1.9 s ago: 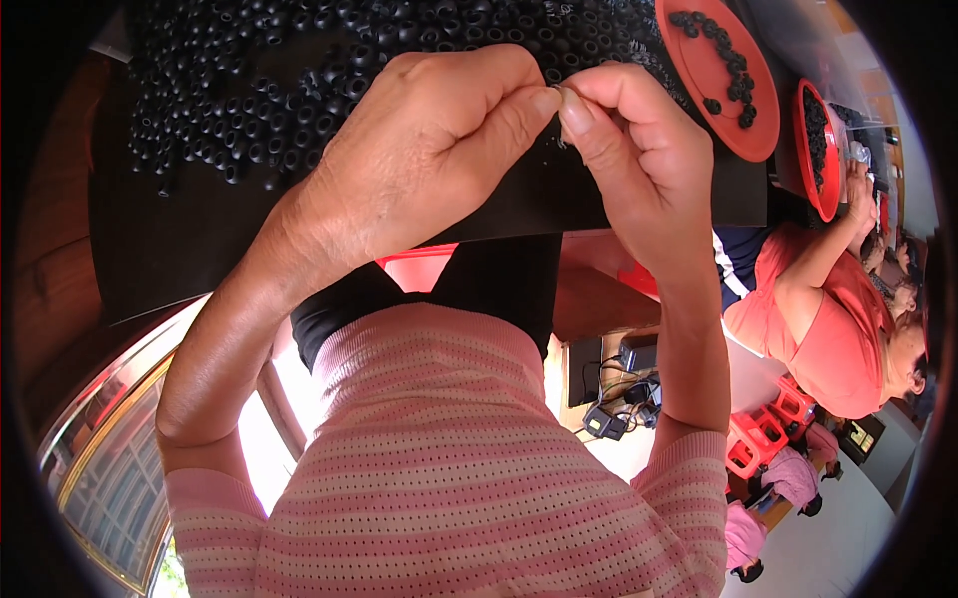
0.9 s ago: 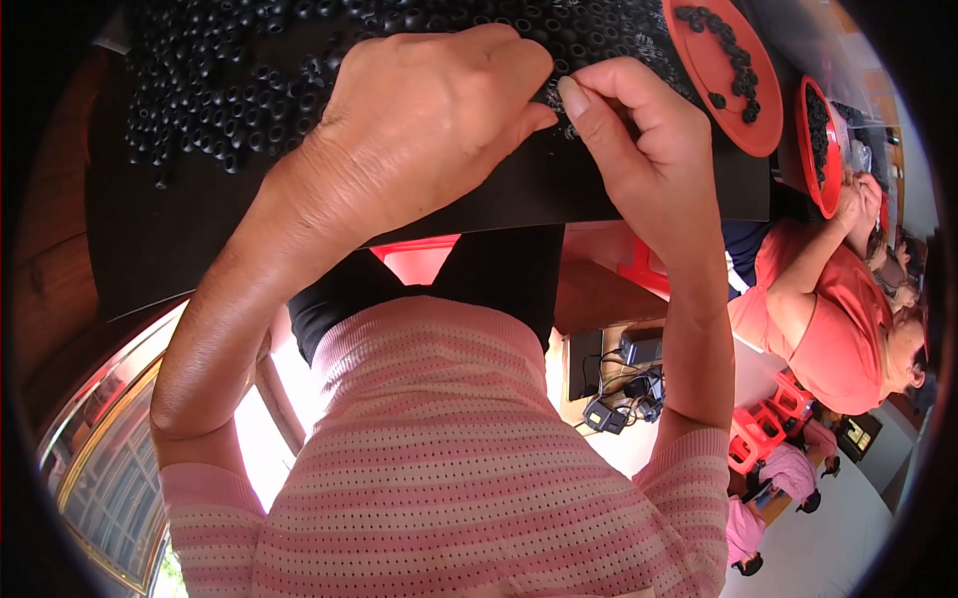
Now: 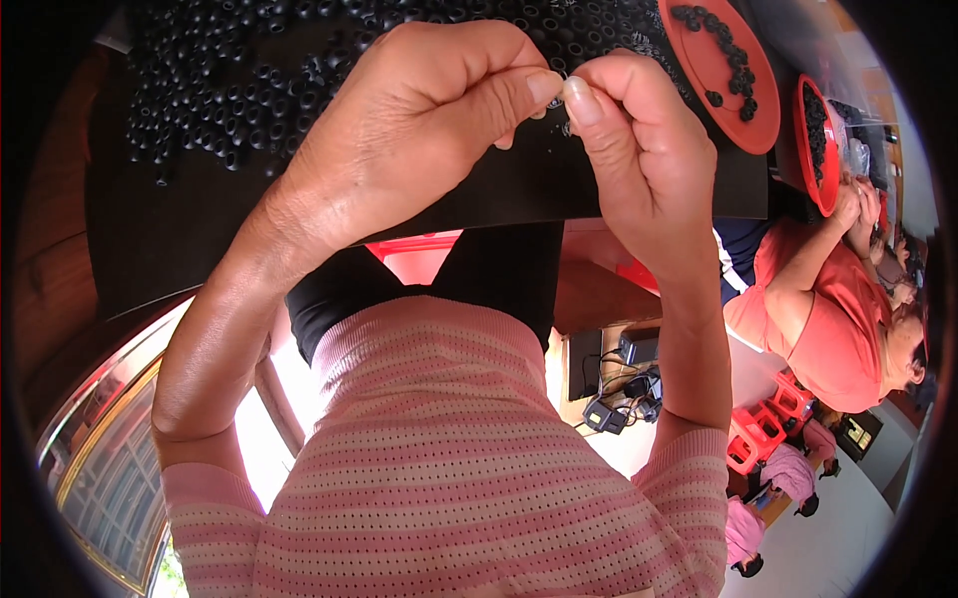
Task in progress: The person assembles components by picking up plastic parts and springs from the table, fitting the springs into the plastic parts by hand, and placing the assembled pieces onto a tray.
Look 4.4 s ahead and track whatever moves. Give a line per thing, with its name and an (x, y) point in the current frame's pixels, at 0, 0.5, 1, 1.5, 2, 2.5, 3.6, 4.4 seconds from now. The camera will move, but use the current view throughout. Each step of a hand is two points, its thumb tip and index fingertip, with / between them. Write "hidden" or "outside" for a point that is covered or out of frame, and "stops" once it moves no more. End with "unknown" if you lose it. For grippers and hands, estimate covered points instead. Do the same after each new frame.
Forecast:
tangled small metal springs: (558, 97) (553, 109) (535, 156) (539, 159) (537, 169) (551, 171) (580, 160) hidden
left hand: (546, 92)/(532, 96) (532, 109)/(523, 129) (523, 150)/(512, 185) (524, 161)/(515, 182) (511, 166)/(491, 193) (530, 154)/(505, 199) (556, 154)/(533, 196) (505, 156)/(480, 152)
right hand: (567, 91)/(579, 92) (553, 123)/(575, 112) (535, 172)/(550, 160) (546, 144)/(548, 169) (531, 180)/(551, 171) (544, 185)/(568, 164) (563, 179)/(581, 161) (559, 110)/(573, 95)

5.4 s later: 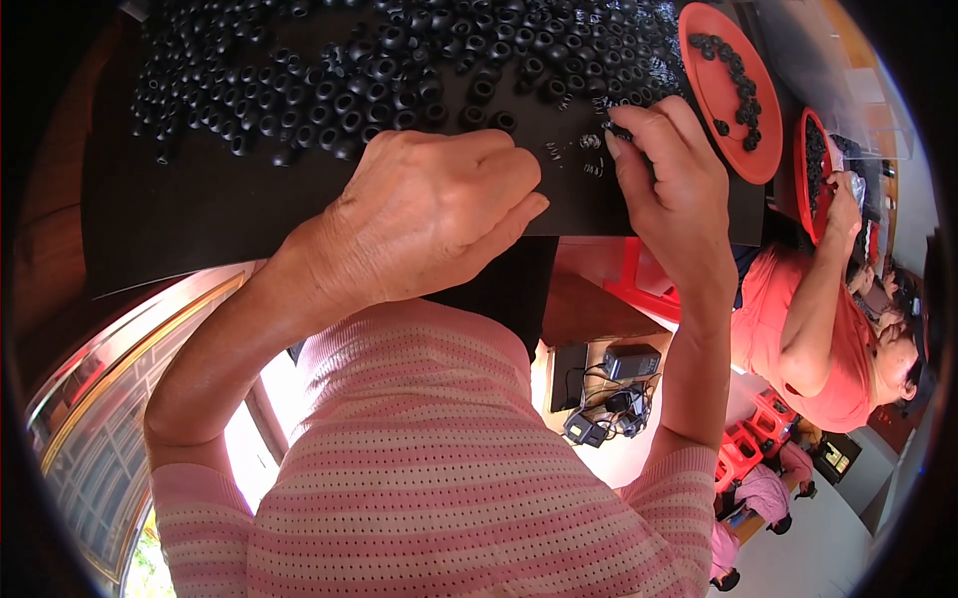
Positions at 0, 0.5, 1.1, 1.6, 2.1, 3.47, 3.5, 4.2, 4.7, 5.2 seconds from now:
tangled small metal springs: (590, 142) (587, 131) (588, 134) (606, 114) (608, 106) hidden hidden (584, 165) (596, 162) (592, 132)
left hand: (523, 197)/(500, 195) (525, 194)/(502, 191) (552, 173)/(527, 165) (601, 98)/(580, 125) (603, 122)/(582, 134) (565, 152)/(567, 149) (566, 152)/(568, 150) (570, 170)/(564, 164) (591, 148)/(573, 200) (589, 178)/(564, 178)
right hand: (617, 140)/(617, 118) (606, 150)/(605, 131) (603, 160)/(609, 141) (623, 123)/(613, 131) (612, 114)/(601, 149) (615, 151)/(591, 178) (613, 154)/(592, 178) (604, 150)/(594, 188) (593, 166)/(611, 169) (582, 184)/(592, 193)

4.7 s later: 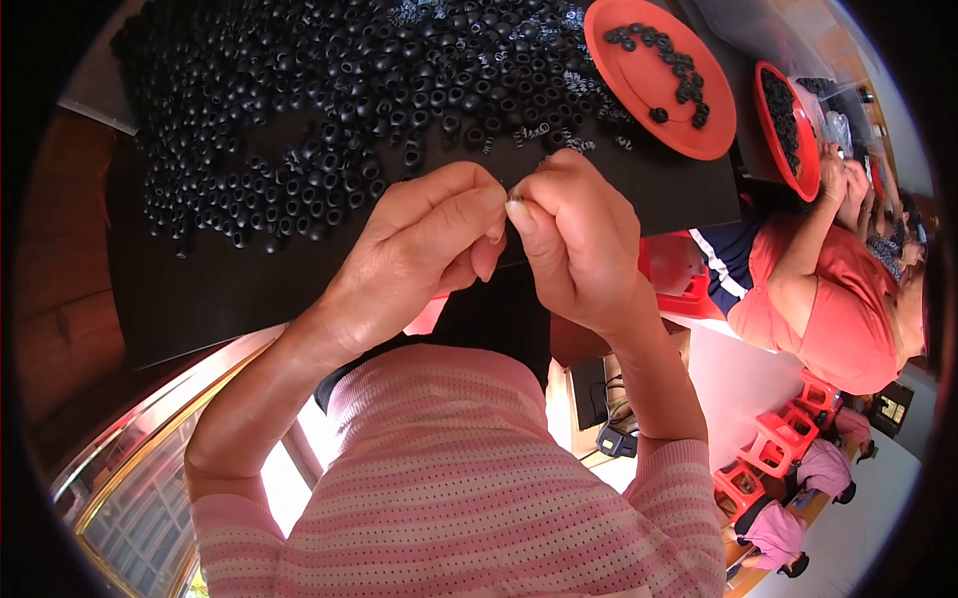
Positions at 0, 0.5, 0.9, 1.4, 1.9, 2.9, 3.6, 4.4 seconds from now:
tangled small metal springs: (512, 196) (509, 168) (506, 149) (492, 124) hidden hidden hidden hidden
tangled small metal springs: hidden hidden hidden hidden (575, 150) (578, 125) (514, 155) (522, 136)
left hand: (496, 188)/(495, 236) (498, 215)/(483, 219) (496, 146)/(472, 149) (485, 136)/(467, 122) (515, 151)/(502, 141) (574, 151)/(557, 136) (501, 163)/(496, 150) (570, 150)/(566, 166)
right hand: (506, 201)/(524, 199) (493, 221)/(513, 225) (559, 163)/(569, 154) (574, 155)/(577, 135) (586, 162)/(581, 138) (587, 102)/(577, 145) (529, 145)/(535, 145) (541, 129)/(546, 135)

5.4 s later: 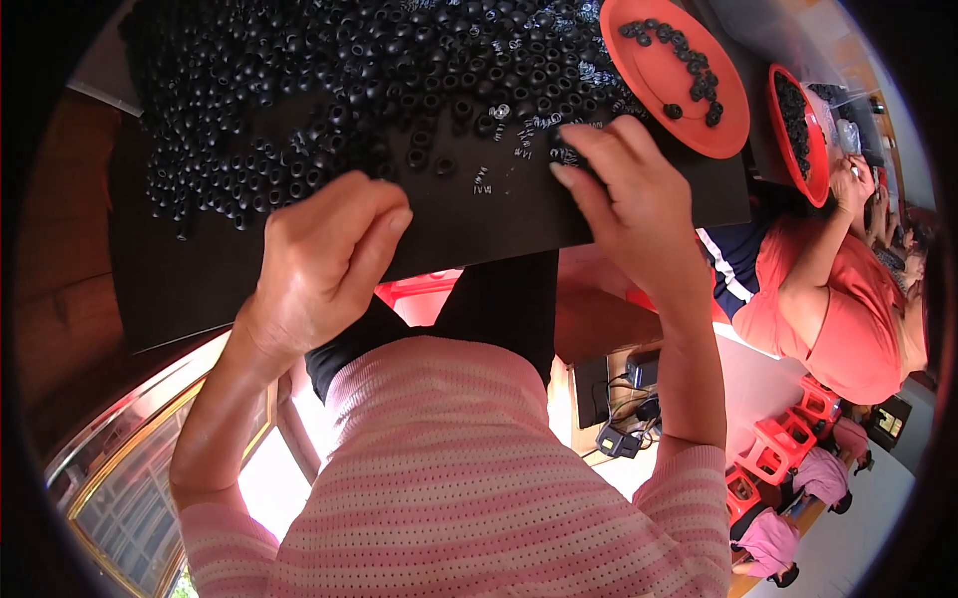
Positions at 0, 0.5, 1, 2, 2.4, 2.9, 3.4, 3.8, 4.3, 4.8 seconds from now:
tangled small metal springs: hidden hidden hidden hidden (445, 132) (468, 156) (467, 160) hidden hidden hidden
left hand: (396, 211)/(394, 207) (422, 208)/(424, 205) (405, 221)/(402, 218) (420, 240)/(420, 237) (441, 144)/(437, 170) (467, 163)/(467, 151) (466, 160)/(466, 149) (467, 149)/(476, 172) (404, 222)/(399, 233) (418, 250)/(413, 250)
right hand: (568, 164)/(571, 136) (523, 134)/(512, 109) (538, 131)/(524, 115) (528, 137)/(528, 125) (473, 155)/(492, 134) (477, 130)/(506, 161) (472, 123)/(491, 171) (479, 137)/(501, 142) (514, 146)/(529, 126) (461, 175)/(458, 144)

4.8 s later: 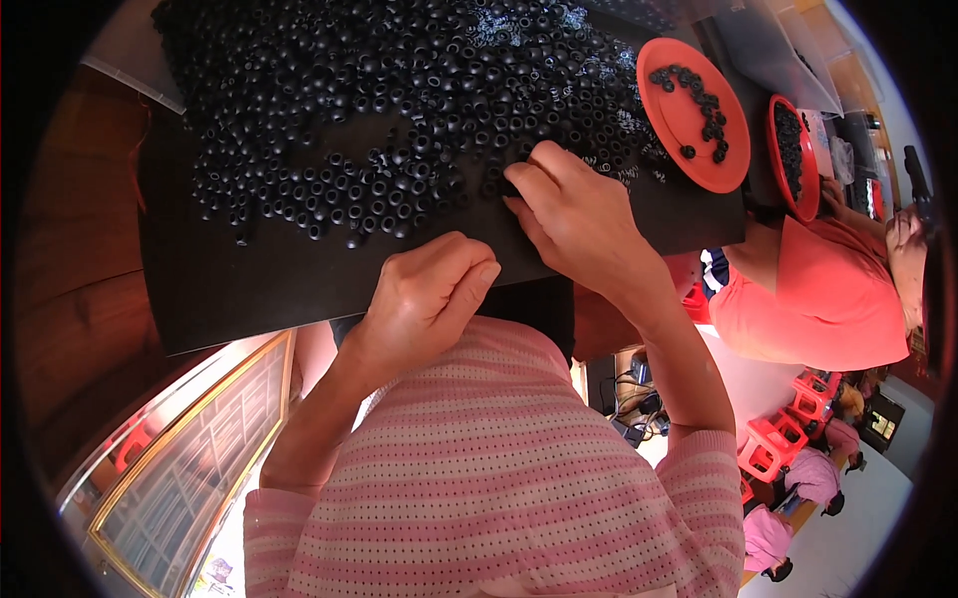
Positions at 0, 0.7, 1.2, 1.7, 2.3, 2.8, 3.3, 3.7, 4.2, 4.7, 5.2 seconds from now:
round black plastic shell: hidden (511, 227) (518, 222) (485, 216) (496, 217) (504, 229) (493, 218) (506, 216) (504, 219) (489, 226) (482, 231)
small metal spring: hidden hidden hidden hidden (577, 200) (512, 226) (511, 219) (510, 214) (501, 220) (493, 226) hidden
left hand: (489, 266)/(484, 266) (489, 207)/(514, 227) (496, 196)/(518, 235) (469, 186)/(489, 232) (478, 186)/(494, 233) (484, 197)/(501, 240) (471, 188)/(494, 236) (475, 202)/(510, 214) (476, 205)/(505, 225) (462, 207)/(497, 216) (456, 206)/(487, 229)
right hand: (518, 202)/(519, 177) (513, 245)/(507, 208) (525, 239)/(520, 202) (609, 200)/(608, 185) (582, 212)/(586, 204) (524, 228)/(530, 232) (503, 222)/(511, 200) (507, 229)/(507, 193) (505, 233)/(496, 194) (538, 144)/(525, 123) (553, 116)/(543, 103)

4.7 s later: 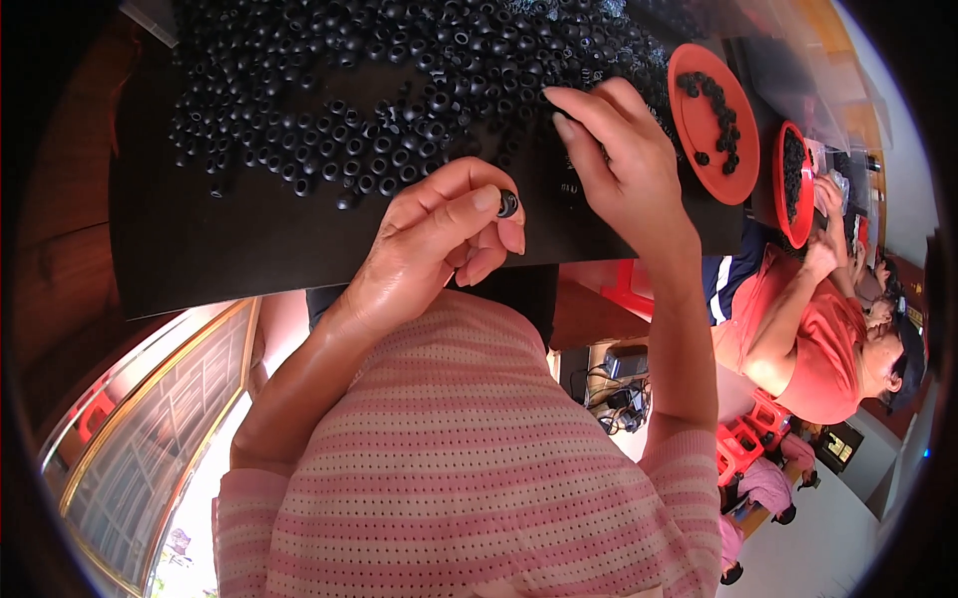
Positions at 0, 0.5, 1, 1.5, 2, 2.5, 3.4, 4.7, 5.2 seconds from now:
round black plastic shell: (506, 203) (498, 207) (513, 214) (515, 208) (507, 200) (509, 195) (508, 205) (511, 218) (517, 241)
small black plastic plunger: hidden hidden (571, 76) (558, 68) (568, 112) (556, 164) (529, 199) hidden hidden
left hand: (481, 177)/(514, 193) (474, 175)/(502, 206) (494, 190)/(517, 214) (494, 186)/(521, 209) (484, 179)/(516, 200) (486, 172)/(514, 197) (490, 179)/(515, 214) (487, 181)/(516, 226) (507, 210)/(520, 248)
right hand: (564, 125)/(556, 100) (582, 99)/(573, 84) (581, 82)/(577, 65) (570, 76)/(566, 62) (571, 125)/(568, 109) (569, 162)/(541, 145) (540, 206)/(536, 186) (516, 239)/(517, 181) (505, 257)/(510, 216)

